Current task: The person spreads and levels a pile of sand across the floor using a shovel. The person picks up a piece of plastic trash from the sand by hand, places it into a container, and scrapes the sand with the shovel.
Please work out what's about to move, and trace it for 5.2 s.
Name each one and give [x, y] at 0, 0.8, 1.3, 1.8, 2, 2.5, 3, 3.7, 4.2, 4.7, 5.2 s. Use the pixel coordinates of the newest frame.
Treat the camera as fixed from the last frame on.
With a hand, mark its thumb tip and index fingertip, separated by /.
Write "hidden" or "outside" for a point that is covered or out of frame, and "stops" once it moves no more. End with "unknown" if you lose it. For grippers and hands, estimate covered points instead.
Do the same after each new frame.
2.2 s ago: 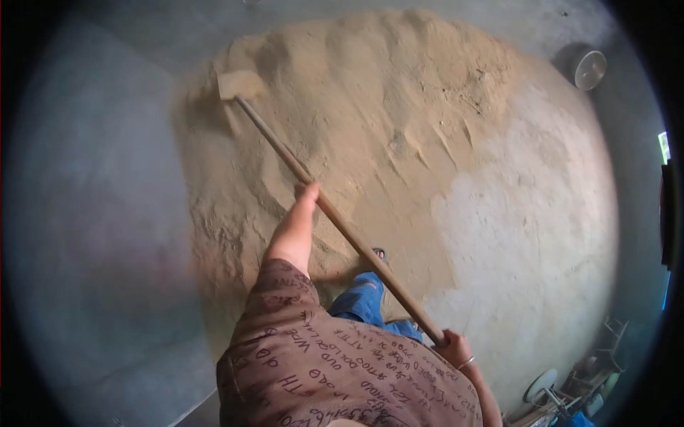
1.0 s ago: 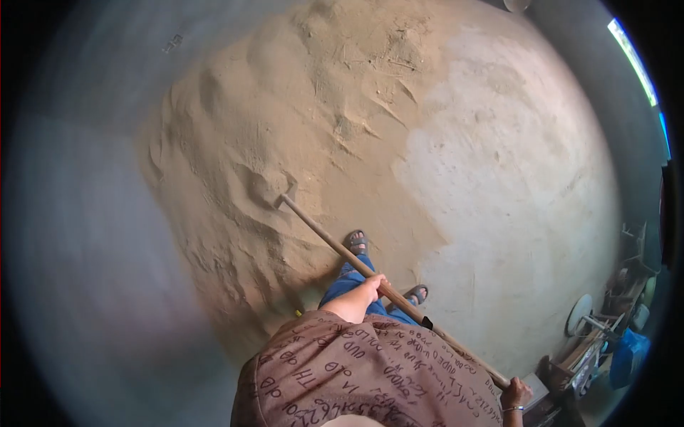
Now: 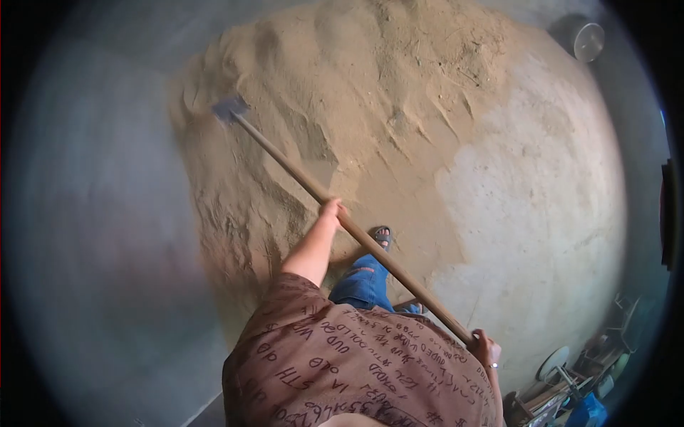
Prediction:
wooden-handled shovel: [331, 205] [435, 316] [338, 228] [320, 207] [369, 250] [458, 329] [379, 276] [331, 213] [471, 319] [387, 279] [326, 186]
left hand: [341, 200]/[339, 204] [437, 302]/[437, 304] [350, 227]/[348, 229] [332, 201]/[333, 206] [395, 253]/[396, 257] [483, 339]/[482, 344] [393, 279]/[391, 282] [336, 195]/[335, 200] [492, 327]/[490, 330] [400, 277]/[398, 279] [308, 159]/[305, 162]
right hand: [474, 346]/[478, 335] [546, 402]/[547, 403] [474, 354]/[475, 353] [465, 340]/[469, 331] [514, 377]/[516, 373] outside [482, 394]/[485, 397] [473, 343]/[476, 333] outside [485, 398]/[485, 400] [451, 318]/[453, 303]

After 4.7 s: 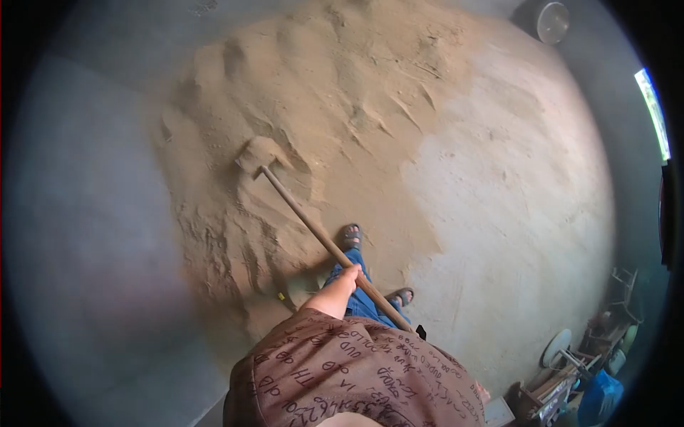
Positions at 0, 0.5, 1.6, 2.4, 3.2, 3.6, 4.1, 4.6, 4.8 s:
wooden-handled shovel: [345, 263] [268, 168] [516, 330] [440, 273] [506, 365] [449, 368] [370, 357] [433, 395] [468, 412]
left hand: [361, 263]/[360, 265] [259, 152]/[258, 157] [482, 280]/[482, 286] [484, 297]/[483, 301] [523, 360]/[523, 364] [460, 362]/[459, 363] [360, 326]/[354, 325] [444, 388]/[442, 387] [483, 417]/[481, 420]
right hand: [471, 385]/[472, 387] [398, 285]/[402, 271] [583, 388]/[583, 390] [551, 369]/[551, 368] [597, 405]/[599, 400] [535, 426]/[539, 420] outside outside outside

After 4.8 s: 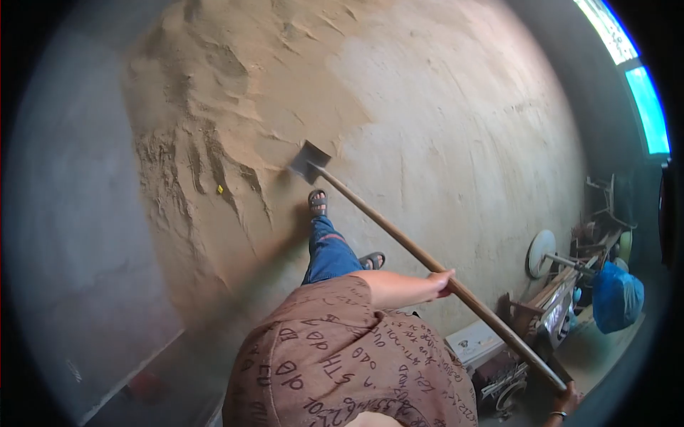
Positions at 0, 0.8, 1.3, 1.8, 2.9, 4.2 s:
wooden-handled shovel: [425, 260] [328, 234] [231, 180] [311, 258] [213, 221] [232, 297]
left hand: [453, 269]/[452, 278] [340, 229]/[341, 232] [245, 175]/[245, 178] [340, 263]/[341, 265] [226, 209]/[222, 210] [251, 295]/[252, 295]
right hand: [563, 395]/[567, 389] [467, 358]/[471, 357] [352, 303]/[358, 297] [471, 391]/[477, 385] [296, 352]/[306, 343] [310, 422]/[312, 424]

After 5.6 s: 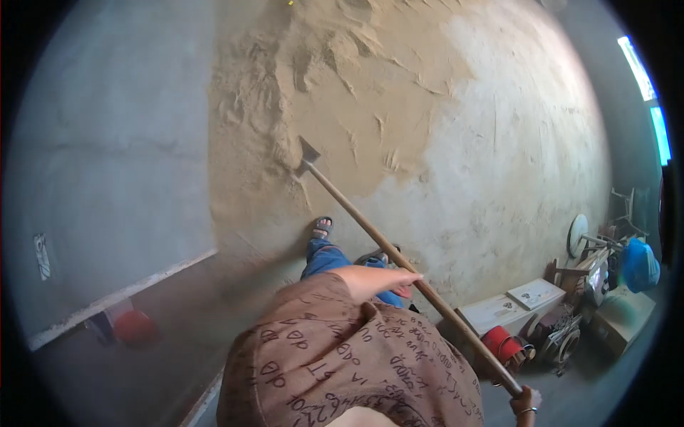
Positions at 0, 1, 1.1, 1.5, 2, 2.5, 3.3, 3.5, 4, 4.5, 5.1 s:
wooden-handled shovel: [404, 265] [273, 224] [282, 256] [307, 373] [279, 363] [218, 281] [247, 384] [237, 356] [200, 299] [237, 386] [200, 318]
left hand: [421, 280]/[416, 285] [277, 219]/[285, 214] [289, 257]/[298, 255] [302, 412]/[308, 412] [280, 377]/[285, 378] [225, 261]/[232, 262] [244, 403]/[248, 404] [238, 364]/[243, 365] [211, 283]/[218, 283] [235, 410]/[238, 411] [210, 304]/[214, 304]
right hand: [517, 401]/[521, 396] [322, 372]/[328, 369] [333, 405]/[338, 403] outside outside [240, 391]/[244, 390] outside outside [220, 398]/[223, 398] outside [206, 399]/[211, 399]

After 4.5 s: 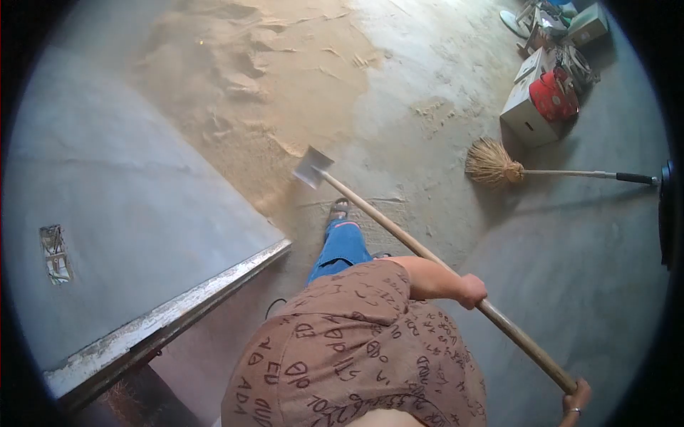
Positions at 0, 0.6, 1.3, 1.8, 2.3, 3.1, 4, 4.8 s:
wooden-handled shovel: [438, 265] [327, 204] [419, 284] [347, 243] [363, 253] [295, 231] [358, 254] [407, 289]
left hand: [467, 301]/[470, 299] [325, 205]/[329, 204] [449, 320]/[454, 317] [351, 252]/[358, 250] [385, 275]/[388, 272] [296, 228]/[299, 228] [360, 260]/[365, 258] [417, 304]/[422, 301]
right hand: [570, 394]/[575, 386] [427, 317]/[433, 305] [552, 405]/[557, 398] [462, 354]/[469, 344] [507, 366]/[513, 357] [404, 319]/[405, 310] [476, 360]/[484, 346] [506, 411]/[517, 401]

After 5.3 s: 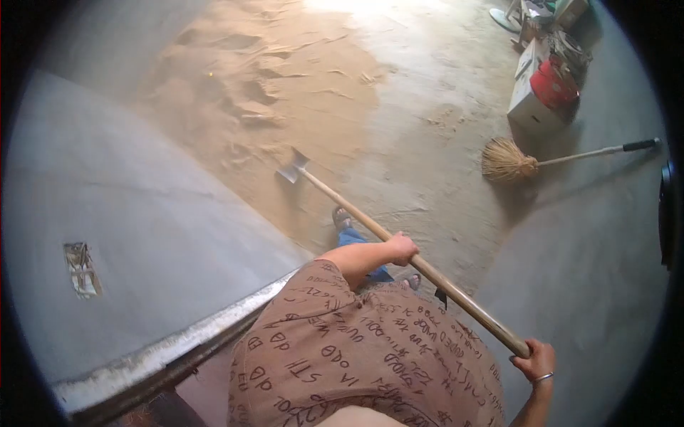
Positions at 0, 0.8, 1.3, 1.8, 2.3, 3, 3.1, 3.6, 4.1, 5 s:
wooden-handled shovel: [404, 251] [311, 143] [308, 129] [235, 93] [189, 26] [129, 82] [132, 86] [157, 102] [165, 110] [170, 97]
left hand: [402, 260]/[408, 257] [321, 164]/[328, 162] [318, 147]/[325, 148] [242, 106]/[247, 106] [187, 33]/[184, 34] [118, 81]/[118, 84] [117, 87]/[117, 90] [126, 100]/[129, 99] [131, 93]/[134, 93] [144, 71]/[145, 73]
right hand: [515, 360]/[524, 347] [414, 204]/[421, 192] [416, 174]/[421, 166] [280, 102]/[283, 97] outside [225, 78]/[227, 79] [220, 81]/[223, 82] [234, 94]/[236, 94] [238, 105]/[240, 105] [235, 103]/[239, 104]

